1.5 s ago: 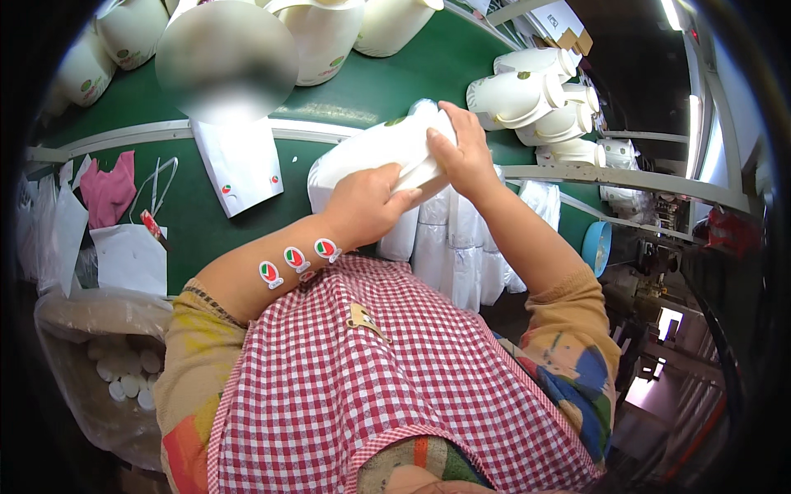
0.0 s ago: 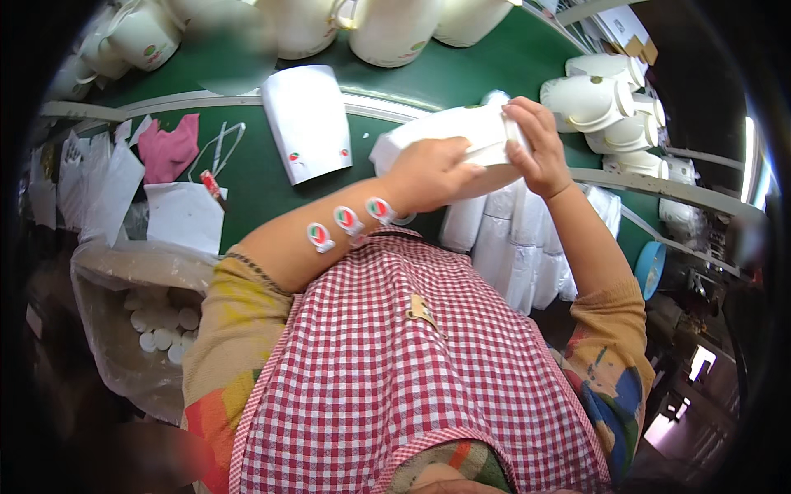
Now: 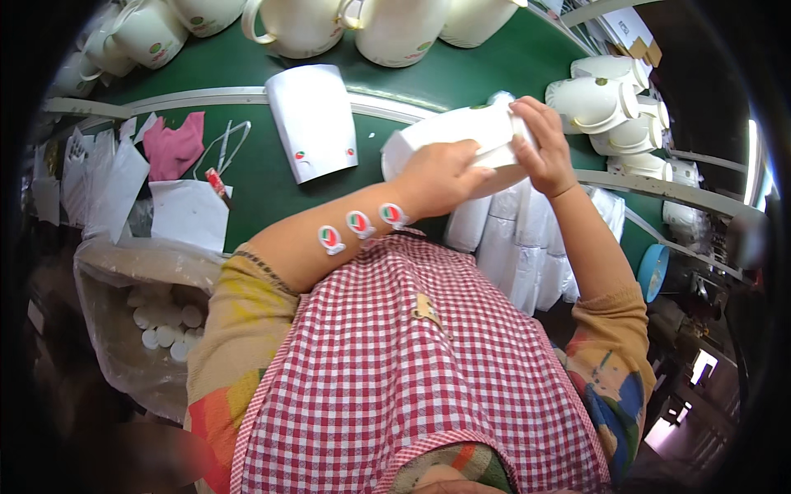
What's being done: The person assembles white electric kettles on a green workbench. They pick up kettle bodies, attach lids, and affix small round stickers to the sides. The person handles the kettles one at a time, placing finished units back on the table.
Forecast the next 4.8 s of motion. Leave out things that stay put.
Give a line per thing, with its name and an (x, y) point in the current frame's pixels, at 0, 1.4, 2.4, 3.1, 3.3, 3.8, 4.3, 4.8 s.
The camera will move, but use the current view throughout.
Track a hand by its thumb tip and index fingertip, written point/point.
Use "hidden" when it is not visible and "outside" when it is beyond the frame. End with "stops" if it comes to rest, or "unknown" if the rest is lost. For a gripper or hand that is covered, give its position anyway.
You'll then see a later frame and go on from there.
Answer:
white kettle with lid: (457, 151) (430, 153) (431, 152) (570, 58) (570, 40) (569, 47) stops
white kettle with lid: (477, 19) (477, 19) (477, 19) (477, 19) (477, 19) (474, 11) (524, 59) (504, 89)
round red and green sticker: (393, 215) (430, 227) (438, 191) hidden hidden hidden hidden hidden
left hand: (488, 172)/(474, 164) (459, 96)/(460, 101) (463, 103)/(464, 104) (497, 110)/(492, 94) (459, 107)/(459, 96) (482, 88)/(481, 80) (533, 36)/outside (558, 122)/(553, 97)
right hand: (516, 139)/(515, 108) (441, 218)/(440, 216) (434, 205)/(457, 201) (582, 64)/(580, 61) (581, 44)/(579, 44) outside (542, 89)/(560, 48) (585, 123)/(590, 109)

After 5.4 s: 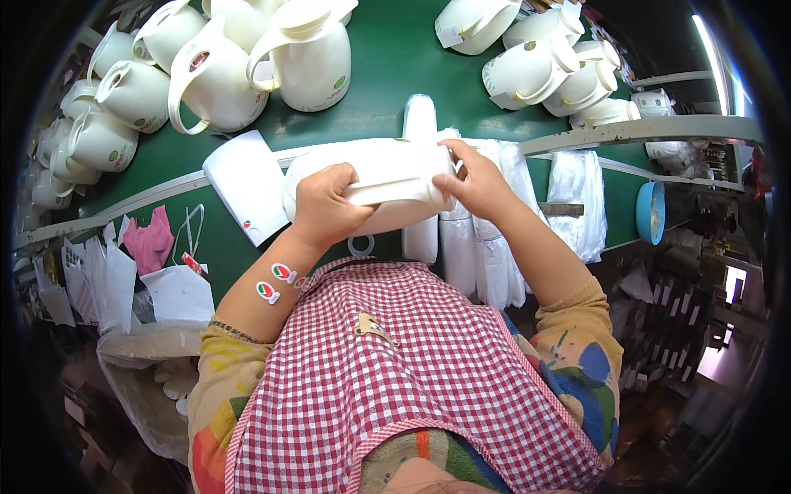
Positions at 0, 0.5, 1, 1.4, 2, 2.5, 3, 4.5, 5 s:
white kettle with lid: (371, 185) (387, 188) (384, 192) (386, 176) (399, 155) (367, 185) (366, 186) (362, 184) (387, 171)
round red and green sticker: (282, 272) (282, 272) (282, 272) (282, 272) (330, 259) (398, 232) (378, 227) (387, 219) (392, 229)
left hand: (371, 196)/(350, 191) (380, 201)/(358, 192) (365, 210)/(370, 208) (414, 173)/(406, 175) (434, 179)/(420, 156) (375, 125)/(381, 131) (373, 123)/(378, 128) (370, 124)/(374, 129) (419, 147)/(419, 149)
right hand: (433, 193)/(440, 140) (426, 195)/(425, 143) (417, 193)/(405, 139) (408, 130)/(412, 97) (340, 245)/(336, 235) (403, 224)/(401, 223) (381, 222)/(381, 222) (372, 252)/(369, 235) (434, 158)/(427, 160)

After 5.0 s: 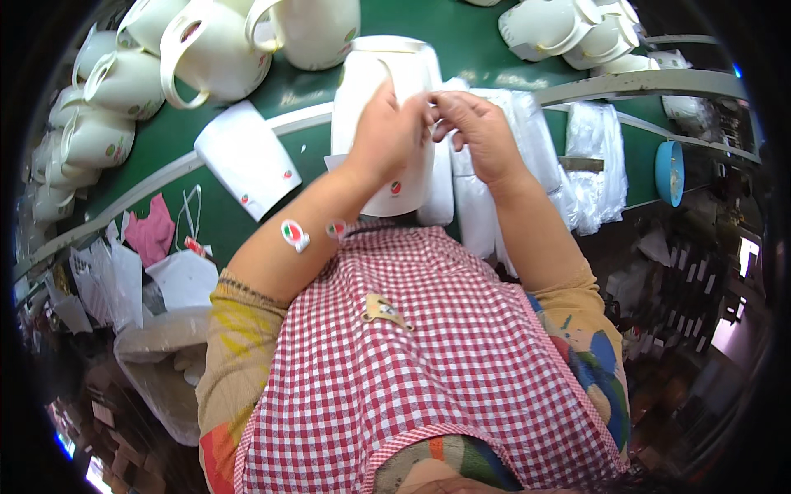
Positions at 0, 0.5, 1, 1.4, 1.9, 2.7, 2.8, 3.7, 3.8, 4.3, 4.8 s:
white kettle with lid: (387, 123) outside (499, 15) stops
white kettle with lid: (316, 28) (316, 28) (323, 30) (361, 79) (394, 127) (407, 123) (407, 121) (402, 121) (401, 123) (399, 121) (403, 75)
round red and green sticker: (336, 228) (336, 228) (336, 228) (336, 228) (336, 228) (336, 228) (336, 228) (336, 228) (336, 228) (336, 228) (313, 217)
left hand: (420, 94)/(420, 97) (328, 37)/(315, 24) (303, 31)/(305, 40) (354, 93)/(361, 99) (382, 154)/(384, 148) (385, 154)/(386, 153) (384, 154)/(385, 152) (381, 153)/(380, 152) (380, 152)/(380, 150) (390, 136)/(385, 132) (380, 80)/(379, 96)
right hand: (438, 104)/(430, 109) (512, 12)/(512, 7) (512, 29)/(512, 31) (362, 71)/(332, 5) (397, 126)/(371, 72) (423, 127)/(433, 64) (409, 120)/(406, 52) (431, 136)/(411, 67) (427, 134)/(394, 74) (400, 113)/(378, 70) (318, 242)/(290, 228)

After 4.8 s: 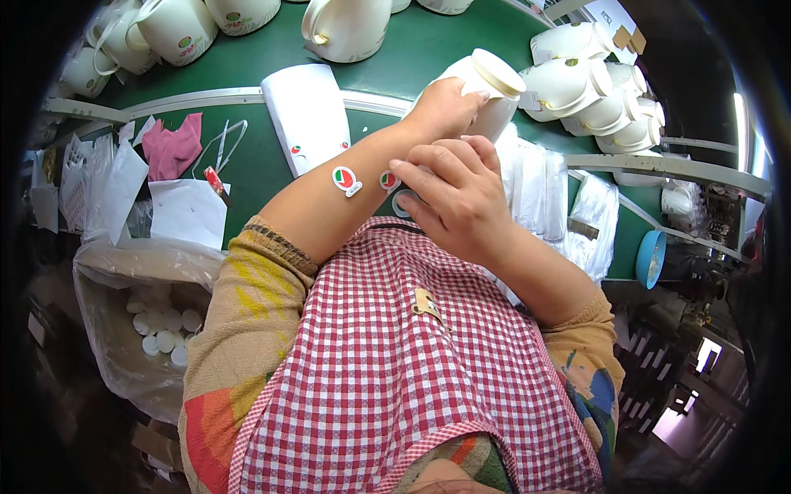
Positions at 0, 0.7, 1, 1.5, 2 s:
white kettle with lid: (467, 105) (464, 115) (438, 136) stops
round red and green sticker: (389, 180) (480, 144) (467, 182) (439, 178) (434, 177)
left hand: (482, 97)/(472, 109) (477, 91)/(476, 109) (468, 86)/(474, 94) (469, 93)/(473, 98) (465, 92)/(469, 97)
right hand: (408, 196)/(399, 169) (485, 151)/(487, 149) (471, 178)/(468, 177) (444, 175)/(442, 175) (441, 175)/(455, 158)

